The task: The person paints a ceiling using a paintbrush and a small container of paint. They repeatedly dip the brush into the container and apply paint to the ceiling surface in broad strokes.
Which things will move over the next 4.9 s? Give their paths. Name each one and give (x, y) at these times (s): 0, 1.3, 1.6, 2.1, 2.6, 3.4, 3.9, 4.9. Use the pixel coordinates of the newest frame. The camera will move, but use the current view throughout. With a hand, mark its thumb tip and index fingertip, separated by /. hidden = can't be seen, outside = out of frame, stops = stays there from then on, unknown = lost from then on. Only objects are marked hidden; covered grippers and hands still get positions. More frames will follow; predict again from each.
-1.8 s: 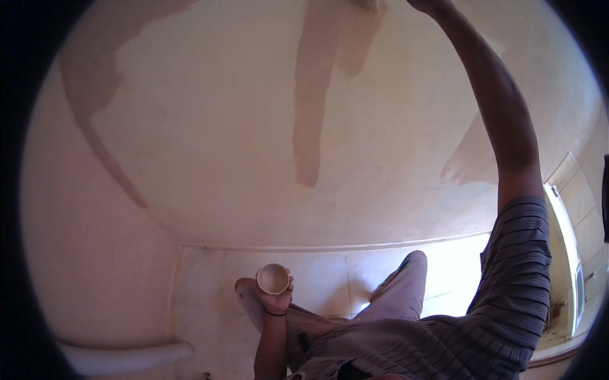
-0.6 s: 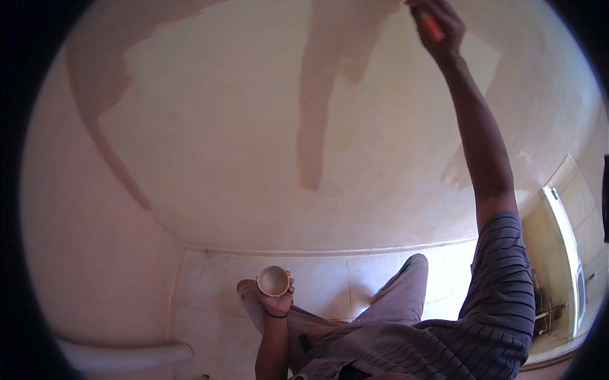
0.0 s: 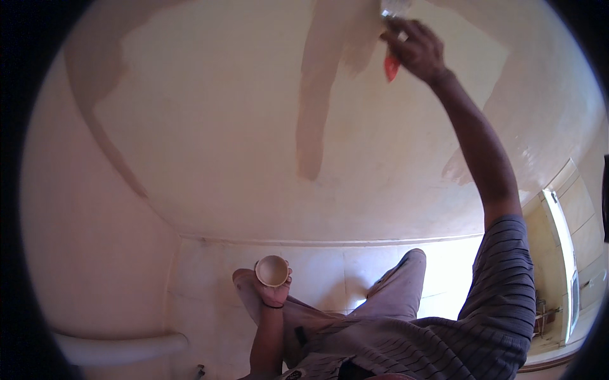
paintbrush with red-tipped handle: (393, 27) (372, 74) (396, 39) (394, 66) (371, 105) (397, 53) (369, 51) (395, 37)
right hand: (391, 43)/(386, 36) (374, 80)/(370, 74) (386, 32)/(386, 29) (390, 64)/(393, 60) (366, 109)/(370, 99) (387, 60)/(391, 51) (363, 56)/(367, 49) (377, 40)/(372, 32)

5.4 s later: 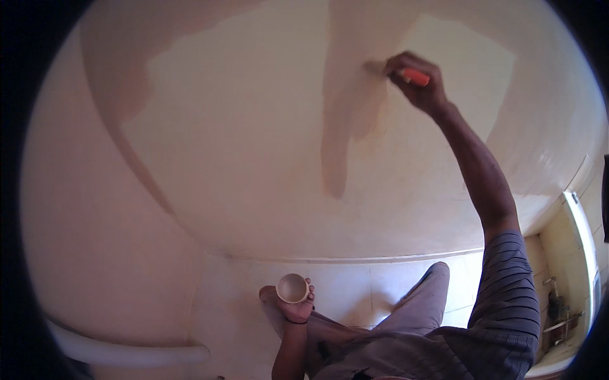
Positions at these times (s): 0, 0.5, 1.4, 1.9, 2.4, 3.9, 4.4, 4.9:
paintbrush with red-tipped handle: (392, 70) (368, 225) (389, 261) (408, 233) (385, 223) (371, 226) (316, 249) (363, 236)
small round paint container: (292, 289) (281, 288) (296, 268) (305, 268) (311, 268) stops
left hand: (277, 288)/(295, 275) (270, 286)/(292, 274) (288, 257)/(322, 254) (282, 257)/(318, 254) (278, 253)/(311, 246) (276, 251)/(307, 246) (279, 251)/(307, 248) (277, 253)/(313, 246)
right hand: (389, 85)/(387, 78) (368, 232)/(365, 227) (389, 255)/(390, 254) (412, 229)/(412, 226) (384, 214)/(396, 199) (368, 216)/(377, 210) (310, 257)/(313, 243) (368, 224)/(373, 221)

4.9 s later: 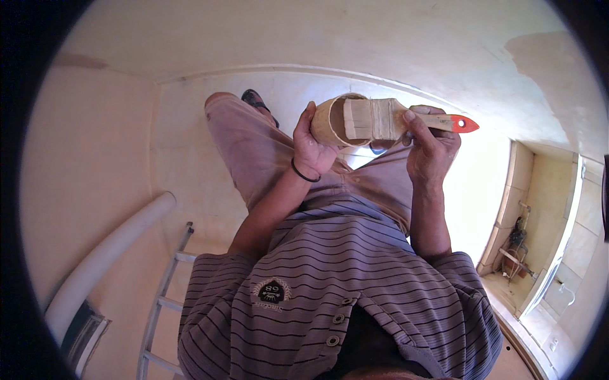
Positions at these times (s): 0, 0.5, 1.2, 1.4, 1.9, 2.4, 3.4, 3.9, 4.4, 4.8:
paintbrush with red-tipped handle: (405, 120) (398, 124) (379, 142) (373, 138) outside (351, 1) (336, 26) outside outside outside
small round paint container: (340, 121) (336, 124) (324, 115) (318, 108) (243, 109) (226, 115) stops
left hand: (307, 103)/(342, 97) (303, 106)/(339, 98) (293, 105)/(329, 99) (295, 98)/(330, 88) (221, 106)/(255, 87) (207, 117)/(234, 93) (204, 118)/(234, 91) (208, 114)/(233, 91) stops
right hand: (413, 113)/(415, 109) (440, 126)/(428, 122) (405, 170)/(404, 153) (395, 160)/(394, 149) outside (354, 11)/(342, 22) (333, 34)/(330, 43) outside outside outside

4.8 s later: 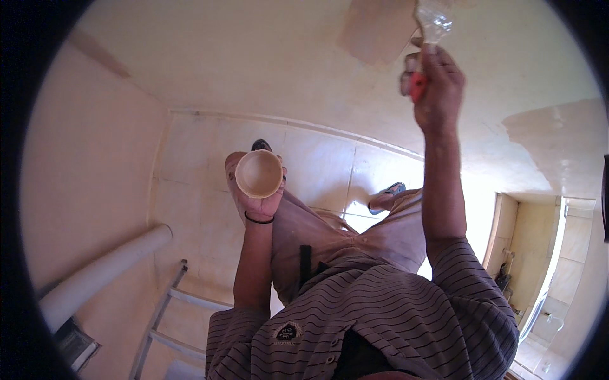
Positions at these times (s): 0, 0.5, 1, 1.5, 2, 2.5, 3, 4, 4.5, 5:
paintbrush with red-tipped handle: (429, 36) (378, 69) (344, 74) (393, 10) (380, 41) (342, 91) (458, 22) (478, 27) hidden (429, 54)
right hand: (427, 50)/(410, 45) (383, 68)/(374, 74) (341, 79)/(337, 90) (396, 18)/(376, 21) (379, 51)/(376, 55) (337, 92)/(334, 98) (463, 23)/(444, 23) (493, 26)/(482, 21) (527, 1)/outside (430, 64)/(414, 67)

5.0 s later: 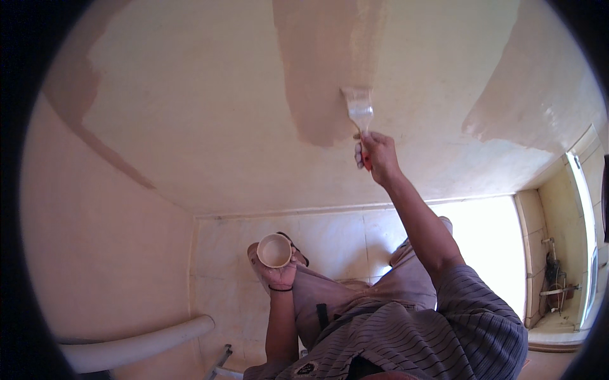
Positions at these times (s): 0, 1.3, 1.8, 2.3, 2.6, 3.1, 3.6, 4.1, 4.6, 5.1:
paintbrush with red-tipped handle: (362, 122) (336, 87) (310, 73) (340, 90) (369, 69) (358, 172) (368, 102) (360, 120) (379, 214) (375, 211)
right hand: (365, 130)/(356, 138) (339, 103)/(331, 111) (304, 83)/(302, 94) (344, 101)/(340, 108) (371, 75)/(364, 88) (358, 164)/(354, 170) (375, 95)/(366, 104) (359, 126)/(355, 135) (379, 214)/(376, 212) (374, 219)/(369, 209)

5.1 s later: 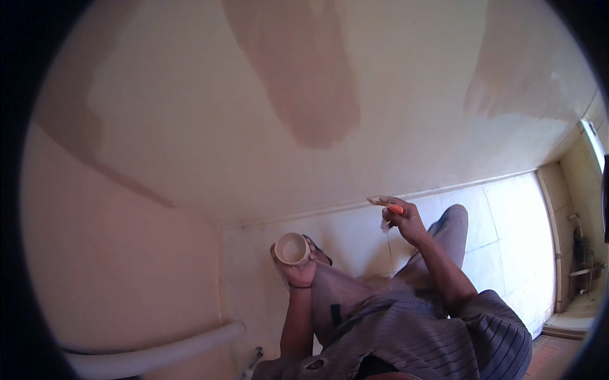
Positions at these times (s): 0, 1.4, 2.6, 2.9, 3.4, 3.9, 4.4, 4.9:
paintbrush with red-tipped handle: (385, 203) (334, 57) (321, 18) (290, 70) (387, 185) (425, 198) (403, 212) (374, 219)
small round paint container: (292, 249) (295, 249) (299, 247) (300, 247) (297, 248) (306, 248) (356, 229) (362, 233)
left hand: (276, 247)/(297, 236) (276, 251)/(296, 238) (279, 253)/(294, 238) (281, 251)/(296, 236) (278, 250)/(296, 237) (291, 249)/(314, 234) (325, 222)/(351, 210) (333, 224)/(356, 213)
right hand: (385, 211)/(380, 202) (346, 70)/(333, 65) (323, 31)/(314, 24) (301, 88)/(290, 84) (383, 182)/(385, 180) (428, 194)/(431, 191) (397, 212)/(405, 199) (369, 226)/(369, 215)

